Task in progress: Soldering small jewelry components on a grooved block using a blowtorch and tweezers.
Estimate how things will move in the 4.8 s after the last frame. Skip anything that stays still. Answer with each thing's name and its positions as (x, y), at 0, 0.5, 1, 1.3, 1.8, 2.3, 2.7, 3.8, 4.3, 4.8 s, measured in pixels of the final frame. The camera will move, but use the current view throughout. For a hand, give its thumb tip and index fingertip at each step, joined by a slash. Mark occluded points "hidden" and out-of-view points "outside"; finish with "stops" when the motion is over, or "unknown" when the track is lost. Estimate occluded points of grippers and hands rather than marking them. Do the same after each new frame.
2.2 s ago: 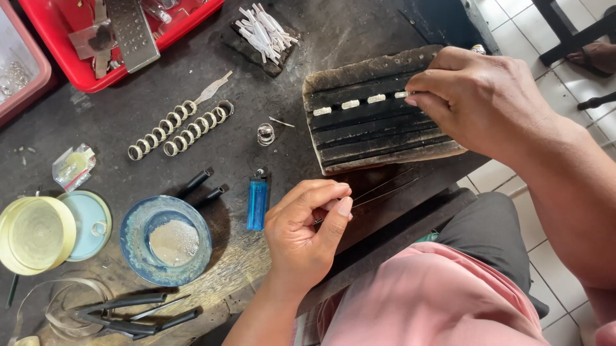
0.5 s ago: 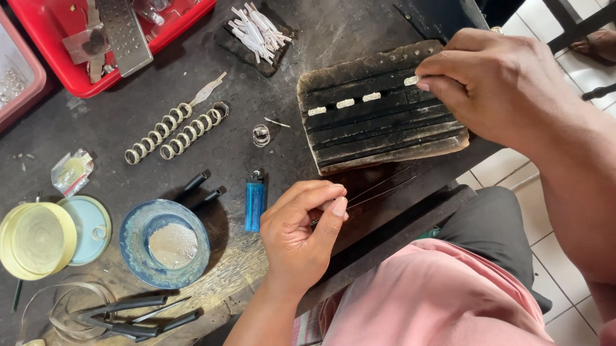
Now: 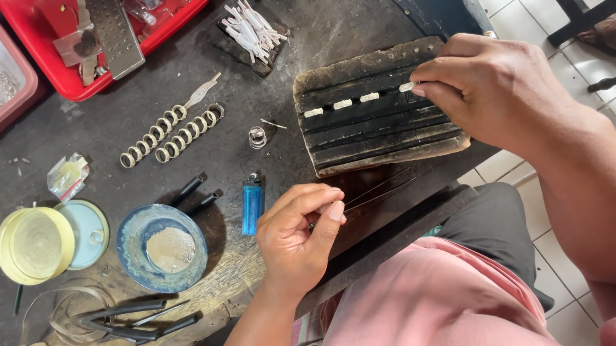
silver ring: (127, 161) (127, 161) (127, 161) (127, 161) (127, 161) (127, 161) (127, 161) (136, 158) (129, 163) (103, 164)
left hand: (339, 205)/(341, 198) (340, 207)/(342, 200) (340, 207)/(342, 200) (339, 208)/(341, 201) (340, 207)/(344, 201) (333, 205)/(334, 199) (208, 196)/(218, 206) (124, 156)/(134, 169) (119, 161)/(126, 166) (95, 162)/(98, 167)
right hand: (421, 83)/(416, 82) (419, 88)/(415, 85) (415, 89)/(413, 85) (414, 90)/(411, 87) (416, 93)/(415, 84) (378, 248)/(368, 233) (362, 254)/(353, 251) (368, 258)/(357, 253) (371, 259)/(353, 252) (373, 258)/(355, 248)

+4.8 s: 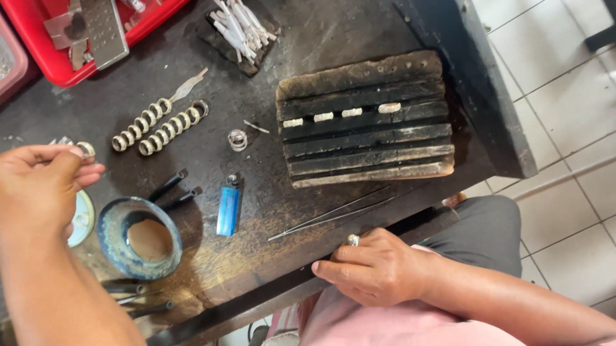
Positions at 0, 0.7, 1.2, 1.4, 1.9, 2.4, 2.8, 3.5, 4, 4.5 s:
silver ring: (85, 150) (282, 206) (289, 212) (290, 216) (368, 157) (416, 98) stops
left hand: (76, 148)/(79, 153) (272, 206)/(273, 209) (278, 218)/(272, 217) (278, 221)/(274, 218) (265, 219)/(269, 204) (270, 212)/(275, 202) (273, 209)/(278, 203) (270, 209)/(277, 201) (269, 208)/(279, 201) (267, 214)/(285, 232)
right hand: (331, 275)/(316, 263) (329, 266)/(322, 253) (305, 227)/(306, 204) (305, 222)/(305, 207) (383, 166)/(385, 150) (438, 93)/(449, 107) (440, 94)/(453, 109) (434, 97)/(458, 115) (444, 98)/(454, 105) (357, 231)/(351, 217)

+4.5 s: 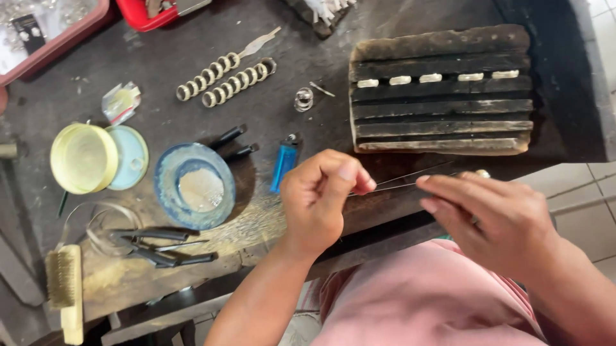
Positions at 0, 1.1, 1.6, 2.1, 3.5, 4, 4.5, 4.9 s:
blue lighter: (285, 164) (285, 164) (285, 164) (285, 164) (313, 227) (344, 224) stops
left hand: (351, 163)/(361, 186) (391, 299)/(398, 289) outside/(427, 308) (321, 272)/(355, 293) (320, 229)/(334, 214) (354, 223)/(354, 209) (354, 216)/(354, 204) (359, 220)/(356, 210)
right hand: (428, 197)/(424, 183) outside/(341, 315) outside/(334, 310) outside/(405, 328) (421, 225)/(408, 209) (369, 64)/(394, 2) outside (463, 182)/(466, 176)

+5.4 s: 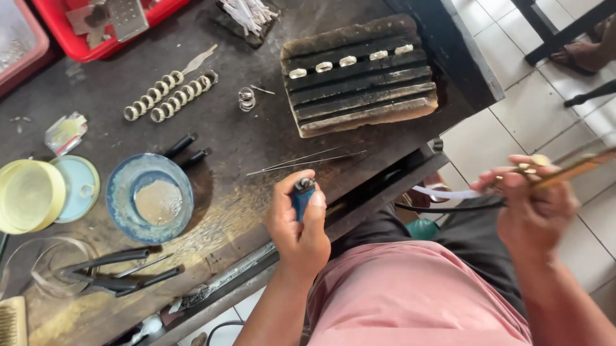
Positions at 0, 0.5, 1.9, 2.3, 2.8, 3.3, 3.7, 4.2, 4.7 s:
blue lighter: (302, 197) (304, 197) (439, 173) (403, 123) (416, 116) (420, 121) (425, 124) (326, 185) (230, 169)
brass blowtorch with curved neck: (577, 168) (495, 153) (469, 150) (494, 153) (465, 172) (469, 176) (471, 173) (511, 151) (503, 144)
left hand: (316, 196)/(313, 177) (312, 193)/(309, 172) (476, 176)/(467, 173) (404, 118)/(412, 100) (377, 74)/(442, 109) (371, 86)/(450, 113) (404, 107)/(457, 117) (344, 184)/(344, 165) (241, 176)/(213, 158)
right hand: (509, 175)/(515, 168) (467, 197)/(470, 188) (462, 198)/(465, 190) (475, 192)/(472, 185) (461, 208)/(462, 199) (462, 209)/(467, 197) (467, 203)/(473, 186) (495, 189)/(494, 182) (491, 182)/(491, 174)

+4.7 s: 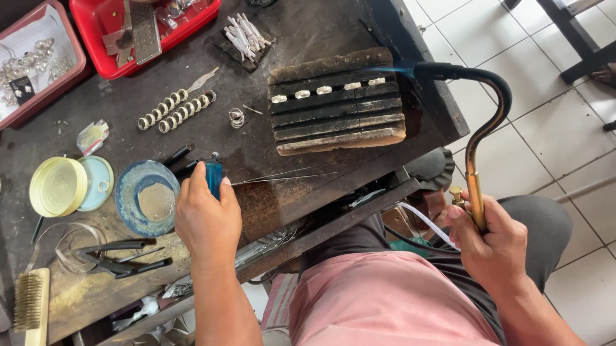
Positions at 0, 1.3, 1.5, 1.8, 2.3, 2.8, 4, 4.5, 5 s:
brass blowtorch with curved neck: (472, 173) (479, 176) (481, 175) (482, 176) (473, 174) (513, 171) (514, 168) (531, 176) (508, 177)
left hand: (223, 182)/(201, 164) (457, 197)/(466, 175) (460, 197)/(477, 184) (463, 199)/(476, 190) (466, 195)/(462, 192) (372, 225)/(376, 219) (316, 225)/(316, 222) (327, 226)/(326, 223) (326, 225)/(325, 221)
right hand: (456, 209)/(459, 201) (465, 212)/(468, 208) (466, 211)/(471, 215) (467, 213)/(471, 216) (466, 214)/(474, 214) (509, 207)/(503, 186) (499, 191)/(504, 198) (509, 197)/(516, 203) (496, 198)/(513, 204)

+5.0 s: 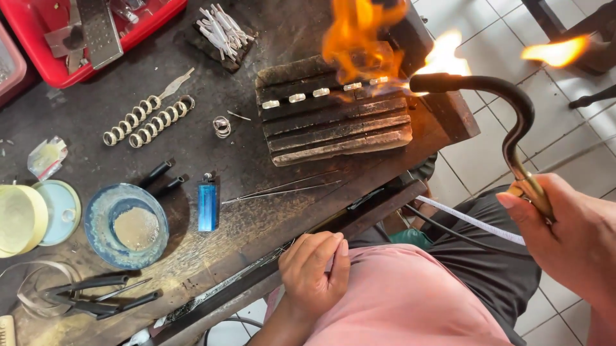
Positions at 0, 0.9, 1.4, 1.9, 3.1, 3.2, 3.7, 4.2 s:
brass blowtorch with curved neck: (521, 174) (544, 173) (517, 173) (531, 175) (527, 172) (526, 173) (540, 175) (532, 177)
left hand: (343, 243)/(340, 239) (344, 239)/(344, 236) (342, 239)/(342, 235) (344, 238)/(343, 235) (344, 238)/(343, 234) (344, 237)/(343, 234) (344, 238)/(343, 235) (342, 241)/(328, 273)
right hand: (511, 196)/(525, 200) (526, 195)/(534, 199) (510, 196)/(524, 190) (515, 198)/(522, 205) (521, 195)/(533, 190) (521, 195)/(533, 187) (523, 197)/(531, 199) (519, 198)/(522, 204)

